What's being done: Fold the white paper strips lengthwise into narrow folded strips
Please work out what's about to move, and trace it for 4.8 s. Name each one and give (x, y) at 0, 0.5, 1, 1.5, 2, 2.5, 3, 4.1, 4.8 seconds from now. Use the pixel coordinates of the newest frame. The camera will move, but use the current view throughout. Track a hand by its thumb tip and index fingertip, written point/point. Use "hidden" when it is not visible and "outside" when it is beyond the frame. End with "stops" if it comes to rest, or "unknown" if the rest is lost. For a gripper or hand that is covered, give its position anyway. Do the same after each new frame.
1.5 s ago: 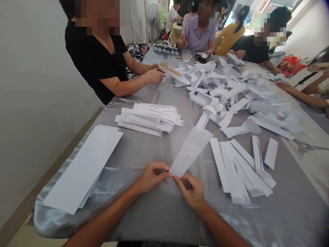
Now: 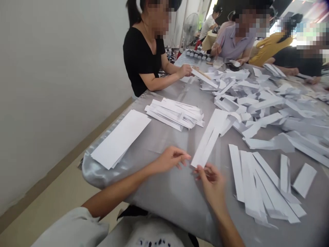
narrow folded white paper strip: (210, 138) (259, 178) (256, 179) stops
long white paper sheet: (122, 137) (122, 136) (116, 135) (213, 106) (183, 123) (182, 125) (181, 122) (194, 136) (194, 138)
left hand: (189, 157)/(190, 160) (135, 138)/(132, 125) (134, 129)/(138, 120) (214, 113)/(209, 88) (168, 79)/(195, 85) (191, 94)/(188, 94) (192, 93)/(189, 100) (219, 106)/(217, 116) (219, 108)/(214, 120)
right hand: (199, 167)/(200, 164) (264, 197)/(267, 195) unknown

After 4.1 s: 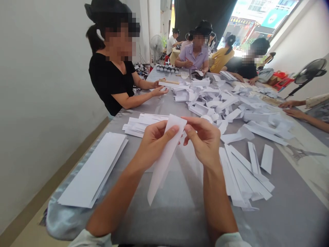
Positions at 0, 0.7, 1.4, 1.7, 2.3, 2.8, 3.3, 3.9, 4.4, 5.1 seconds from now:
long white paper sheet: (166, 156) (166, 158) (162, 159) (163, 164) (166, 162) (165, 162) (162, 162) (170, 155) (172, 152) (142, 159)
left hand: (181, 125)/(184, 131) (181, 126)/(182, 135) (184, 130)/(181, 137) (184, 131)/(178, 139) (175, 124)/(166, 135) (176, 126)/(174, 133) (175, 124)/(170, 135) (179, 127)/(173, 135) (177, 124)/(173, 138) unknown
right hand: (185, 125)/(181, 120) (186, 127)/(183, 120) (184, 125)/(182, 128) (183, 126)/(184, 135) (177, 127)/(177, 137) (180, 125)/(181, 134) (177, 125)/(178, 133) (180, 122)/(182, 133) (184, 121)/(184, 132) (180, 127)/(175, 127)

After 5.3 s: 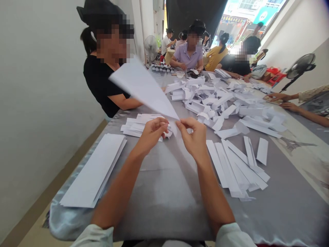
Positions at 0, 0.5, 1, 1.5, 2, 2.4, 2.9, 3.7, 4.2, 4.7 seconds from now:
long white paper sheet: (147, 93) (139, 104) (165, 116) (171, 110) (170, 112) (169, 115) (170, 122) (171, 130) (171, 136) (169, 136)
left hand: (172, 124)/(170, 126) (168, 123)/(167, 126) (169, 122)/(170, 118) (171, 123)/(170, 121) (171, 123)/(169, 123) (170, 124)/(169, 124) (169, 123)/(168, 124) (170, 124)/(169, 124) (170, 123)/(169, 122) (169, 121)/(167, 121)
right hand: (178, 122)/(173, 123) (174, 120)/(166, 130) (167, 126)/(170, 125) (174, 120)/(173, 128) (174, 121)/(172, 127) (173, 124)/(173, 129) (172, 124)/(172, 130) (172, 124)/(173, 132) (173, 124)/(174, 130) (171, 124)/(171, 128)

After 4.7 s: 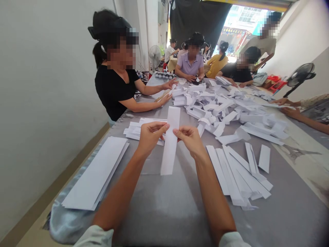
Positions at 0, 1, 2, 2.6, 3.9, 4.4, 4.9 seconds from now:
long white paper sheet: (171, 140) (167, 145) (165, 147) (170, 140) (164, 142) (168, 150) (169, 150)
left hand: (171, 126)/(169, 126) (173, 128)/(170, 129) (175, 131)/(172, 132) (166, 120)/(158, 119) (170, 125)/(159, 119) (181, 136)/(173, 126) (182, 135)/(174, 127)
right hand: (173, 129)/(173, 133) (174, 127)/(177, 134) (185, 119)/(181, 133) (165, 132)/(168, 124) (164, 135)/(166, 127) (180, 122)/(177, 127) (182, 122)/(179, 128)

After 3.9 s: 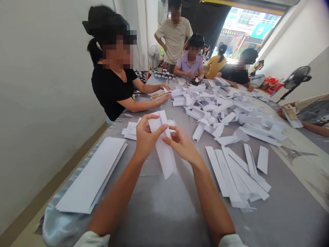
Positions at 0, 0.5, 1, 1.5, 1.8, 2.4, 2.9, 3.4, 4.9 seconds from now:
long white paper sheet: (163, 143) (167, 152) (168, 152) (167, 156) (166, 157) (164, 151) (165, 153) (166, 151) (167, 147)
left hand: (169, 126)/(159, 119) (181, 137)/(173, 127) (182, 137)/(174, 128) (182, 138)/(175, 129) (182, 138)/(176, 130) (179, 138)/(176, 141) (179, 137)/(175, 140) (173, 131)/(168, 133) (174, 130)/(162, 121)
right hand: (164, 136)/(165, 128) (180, 123)/(177, 128) (182, 123)/(179, 130) (182, 123)/(180, 118) (182, 124)/(178, 123) (179, 125)/(181, 132) (179, 125)/(177, 131) (171, 131)/(171, 141) (170, 134)/(179, 145)

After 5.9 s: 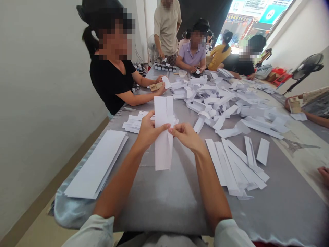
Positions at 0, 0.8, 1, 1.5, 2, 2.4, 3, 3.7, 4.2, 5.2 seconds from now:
long white paper sheet: (164, 133) (164, 127) (162, 125) (164, 121) (164, 116) (164, 115) (162, 115) (165, 117) (162, 113) (163, 115)
right hand: (166, 130)/(173, 139) (166, 130)/(171, 140) (165, 132)/(172, 142) (164, 135)/(168, 142) (164, 136)/(170, 143) (164, 134)/(173, 142) (164, 134)/(177, 141) (165, 135)/(180, 141) (164, 134)/(174, 141) (165, 128)/(170, 137)

